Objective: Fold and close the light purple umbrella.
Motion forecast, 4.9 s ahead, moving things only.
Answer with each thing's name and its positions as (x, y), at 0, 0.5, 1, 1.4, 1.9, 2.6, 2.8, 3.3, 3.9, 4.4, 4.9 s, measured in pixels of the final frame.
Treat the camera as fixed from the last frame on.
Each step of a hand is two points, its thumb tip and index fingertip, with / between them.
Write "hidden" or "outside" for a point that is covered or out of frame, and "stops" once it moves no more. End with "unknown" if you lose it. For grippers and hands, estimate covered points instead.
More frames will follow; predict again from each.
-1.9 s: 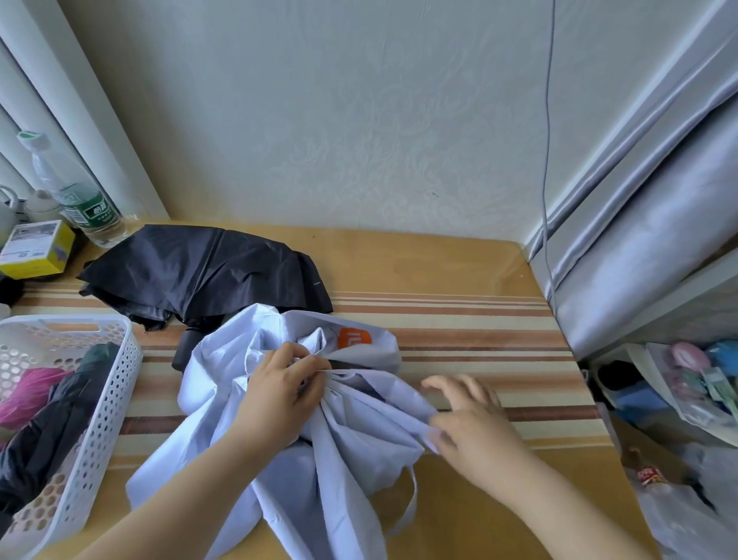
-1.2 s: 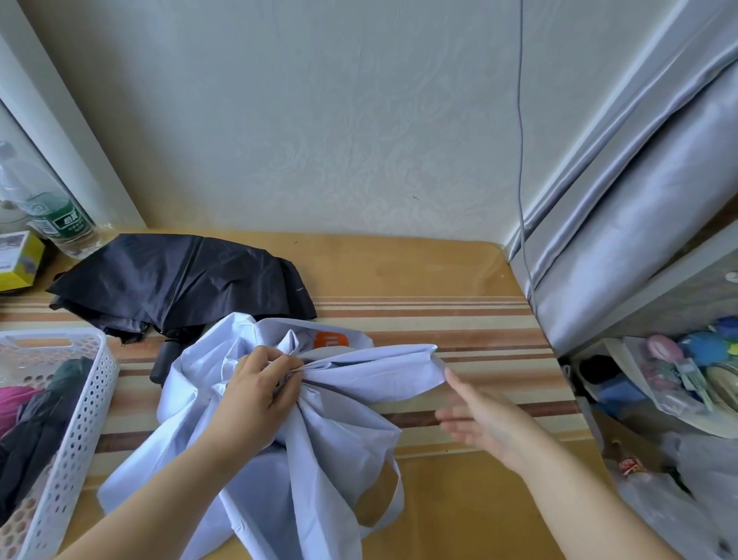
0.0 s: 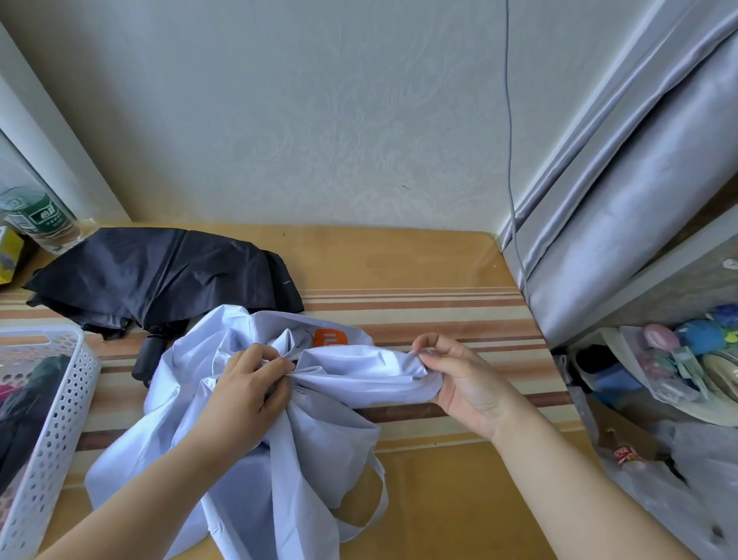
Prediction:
light purple umbrella: (265, 410) (275, 412) (275, 417) (269, 417) (266, 415) (268, 416) (270, 417) (273, 418) (272, 422) (268, 423) (262, 425)
left hand: (284, 374)/(294, 366) (297, 381)/(304, 375) (294, 386)/(302, 383) (288, 384)/(297, 379) (285, 382)/(296, 376) (285, 384)/(301, 377) (284, 385)/(299, 377) (289, 386)/(300, 383) (293, 395)/(305, 387) (274, 398)/(295, 388) (274, 392)/(287, 403)
right hand: (414, 355)/(414, 349) (381, 398)/(414, 358) (448, 372)/(442, 373) (424, 378)/(428, 383) (418, 399)/(394, 379) (442, 386)/(404, 385) (402, 411)/(415, 420) (432, 397)/(408, 391) (317, 419)/(333, 393) (320, 412)/(348, 424) (329, 390)/(344, 388)

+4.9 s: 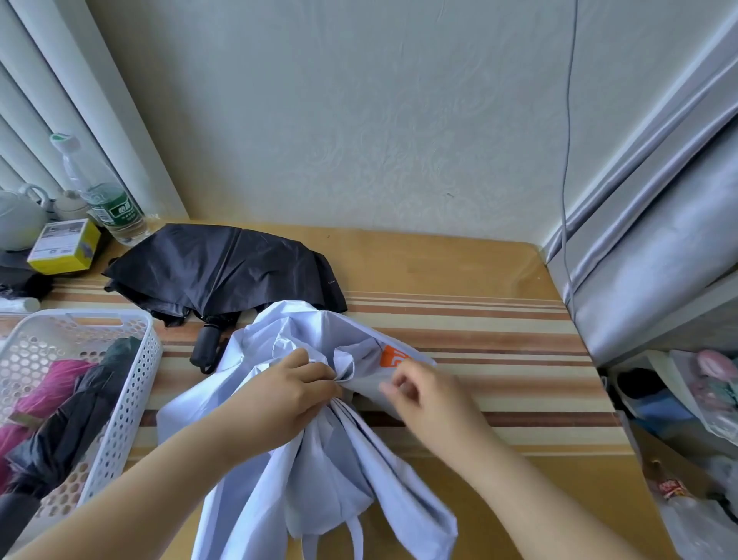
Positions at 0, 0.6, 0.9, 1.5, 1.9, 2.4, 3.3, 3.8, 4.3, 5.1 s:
light purple umbrella: (316, 416) (322, 413) (322, 404) (328, 408) (331, 408) (331, 406) (335, 409) (334, 408) (331, 408) (325, 396)
left hand: (331, 384)/(338, 397) (326, 417)/(351, 402) (328, 394)/(337, 392) (331, 401)/(344, 373) (333, 404)/(349, 374) (338, 399)/(340, 366) (337, 409)/(353, 402) (337, 400)/(347, 397) (331, 406)/(343, 401) (328, 391)/(338, 381)
right hand: (380, 388)/(393, 388) (404, 419)/(421, 385) (412, 384)/(415, 381) (358, 388)/(351, 381) (371, 388)/(361, 388) (361, 398)/(361, 372) (396, 339)/(400, 336) (369, 390)/(377, 377) (338, 379)/(335, 388) (434, 382)/(426, 379)

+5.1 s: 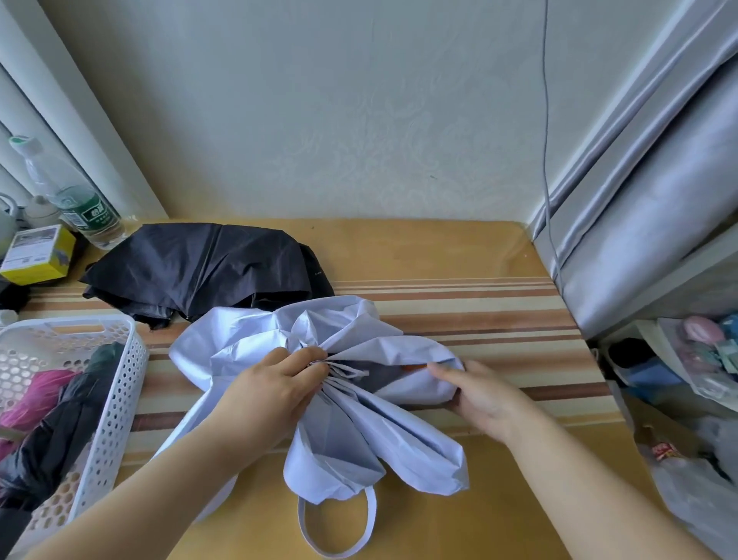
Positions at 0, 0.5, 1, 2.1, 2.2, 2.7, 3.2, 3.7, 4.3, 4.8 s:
light purple umbrella: (316, 387) (326, 386) (329, 392) (336, 395) (334, 397) (333, 391) (330, 388) (331, 386) (337, 384) (331, 377)
left hand: (317, 381)/(327, 371) (330, 373)/(334, 371) (322, 390)/(336, 383) (315, 403)/(347, 398) (308, 411)/(345, 397) (308, 405)/(341, 385) (309, 400)/(341, 382) (315, 393)/(343, 380) (322, 390)/(359, 371) (335, 372)/(346, 375)
right hand: (425, 366)/(417, 363) (448, 343)/(422, 346) (441, 358)/(415, 354) (476, 365)/(445, 326) (480, 375)/(449, 320) (499, 380)/(462, 305) (448, 349)/(461, 341) (477, 349)/(480, 345) (366, 358)/(360, 354) (371, 373)/(398, 373)

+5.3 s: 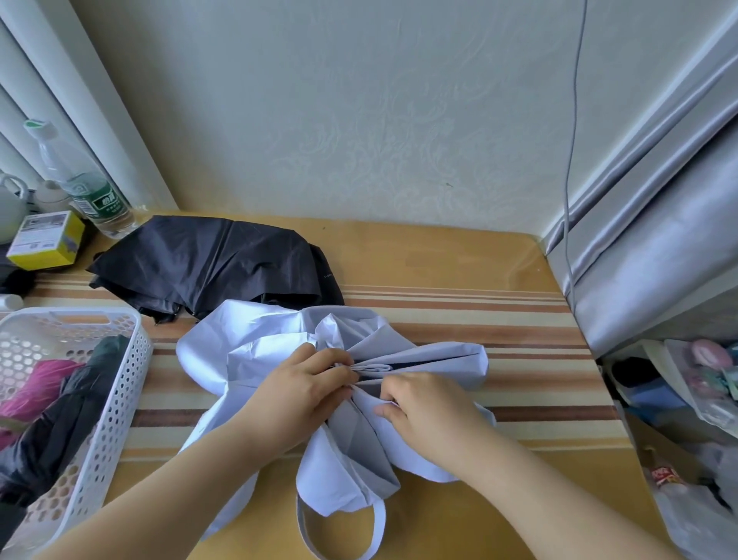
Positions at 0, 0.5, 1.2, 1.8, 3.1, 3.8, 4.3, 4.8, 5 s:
light purple umbrella: (334, 393) (335, 404) (323, 415) (312, 416) (307, 422) (307, 422) (304, 416) stops
left hand: (351, 379)/(354, 377) (352, 405)/(358, 393) (316, 429)/(332, 396) (296, 456)/(297, 377) (327, 404)/(333, 387) (314, 423)/(324, 388) (302, 404)/(315, 395) (316, 408)/(315, 418) (314, 400)/(317, 405)
right hand: (371, 389)/(395, 397) (358, 412)/(371, 421) (346, 416)/(357, 422) (339, 419)/(353, 426) (355, 394)/(349, 396) (368, 364)/(372, 334) (405, 382)/(440, 356) (450, 344)/(450, 348) (436, 342)/(425, 333)

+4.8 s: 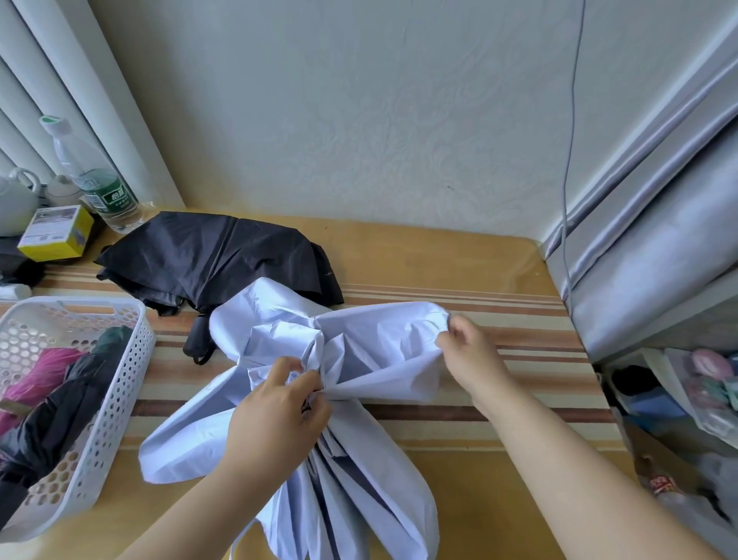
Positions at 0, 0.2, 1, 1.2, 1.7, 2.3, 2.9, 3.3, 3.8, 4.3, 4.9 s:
left hand: (313, 398)/(312, 408) (311, 391)/(314, 395) (320, 397)/(319, 402) (339, 397)/(332, 409) (318, 391)/(314, 401) (306, 381)/(305, 390) (319, 396)/(325, 385) (323, 394)/(324, 369) (312, 382)/(323, 366) (302, 378)/(310, 379) (294, 378)/(302, 385)
right hand: (446, 340)/(446, 344) (432, 337)/(422, 329) (445, 341)/(430, 333) (475, 339)/(481, 335) (426, 385)/(439, 392) (467, 371)/(473, 370) (374, 335)/(370, 323) (351, 355)/(343, 356) (363, 368)/(343, 353) (355, 366)/(338, 363) (375, 342)/(377, 345)

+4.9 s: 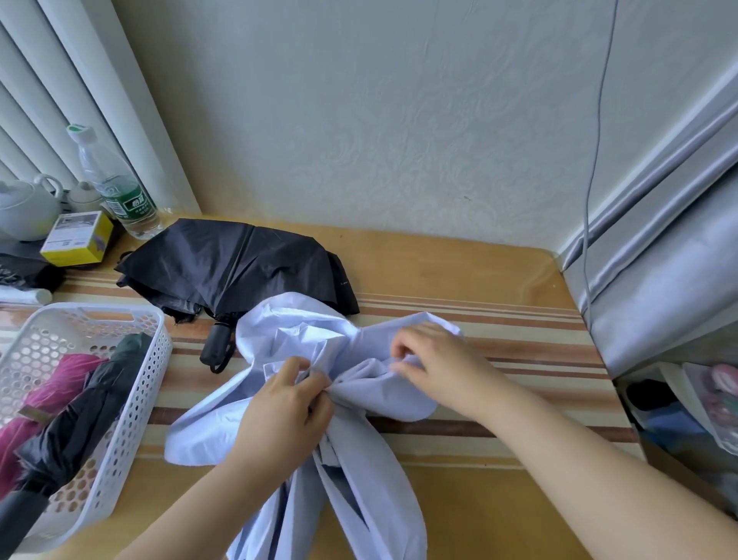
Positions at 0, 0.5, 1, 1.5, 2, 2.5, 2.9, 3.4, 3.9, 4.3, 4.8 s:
light purple umbrella: (318, 410) (320, 411) (324, 411) (326, 409) (323, 411) (319, 414) (335, 415) (345, 418) (341, 414) stops
left hand: (315, 393)/(321, 400) (320, 397)/(323, 404) (328, 398)/(329, 408) (342, 405)/(348, 383) (346, 403)/(346, 374) (329, 395)/(338, 380) (338, 399)/(346, 391) (359, 399)/(360, 400) (353, 395)/(354, 394) (343, 391)/(344, 395) (351, 393)/(351, 394)
right hand: (396, 358)/(398, 360) (405, 380)/(409, 383) (431, 402)/(444, 404) (390, 348)/(386, 340) (341, 375)/(343, 377) (453, 367)/(467, 408) (454, 377)/(448, 367) (495, 351)/(479, 354) (461, 402)/(457, 355) (483, 370)/(491, 364) (489, 356)/(498, 359)

